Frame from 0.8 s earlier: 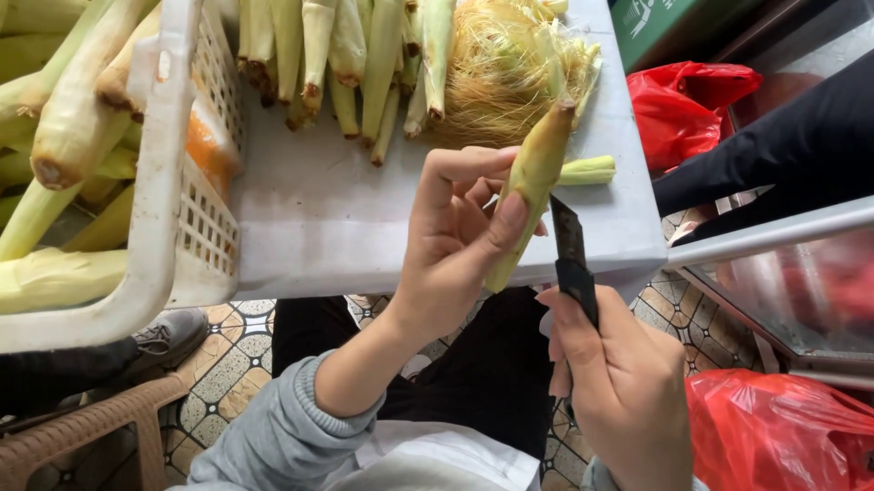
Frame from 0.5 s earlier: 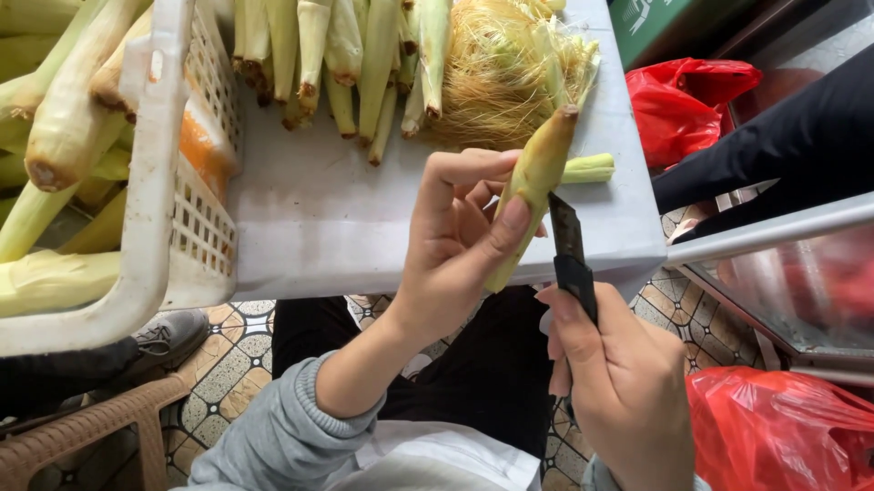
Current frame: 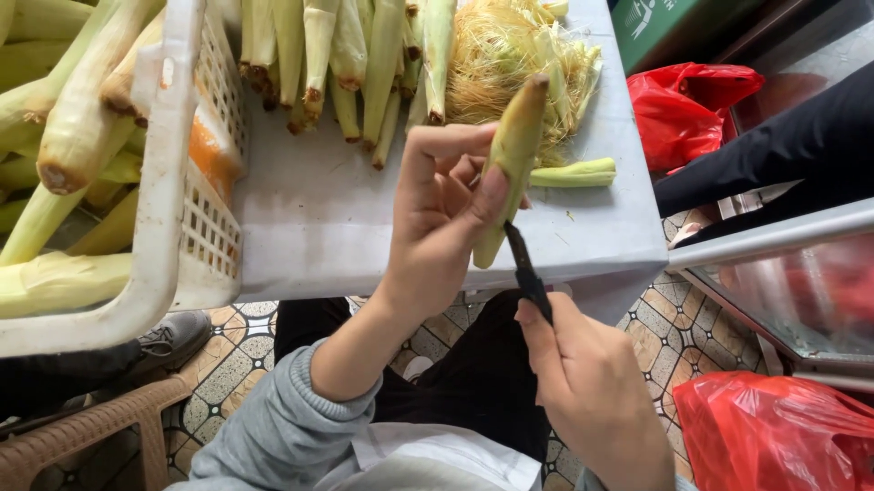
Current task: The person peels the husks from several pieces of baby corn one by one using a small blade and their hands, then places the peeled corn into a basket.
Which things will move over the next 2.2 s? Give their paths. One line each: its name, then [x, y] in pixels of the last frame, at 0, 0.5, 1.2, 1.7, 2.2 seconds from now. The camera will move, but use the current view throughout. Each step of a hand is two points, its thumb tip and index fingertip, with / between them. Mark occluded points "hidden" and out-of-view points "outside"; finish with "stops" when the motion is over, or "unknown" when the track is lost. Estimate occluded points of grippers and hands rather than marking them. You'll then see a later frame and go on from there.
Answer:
baby corn in green husk: [512, 166] [474, 141] [496, 158] [486, 161] [481, 166]
black utility knife: [537, 296] [581, 283] [554, 140] [562, 139] [559, 147]
left hand: [502, 185]/[493, 149] [461, 125]/[466, 106] [497, 129]/[501, 113] [486, 146]/[479, 102] [468, 142]/[460, 115]
right hand: [527, 313]/[539, 349] [525, 292]/[549, 314] [512, 162]/[515, 155] [515, 157]/[527, 151] [513, 161]/[519, 155]

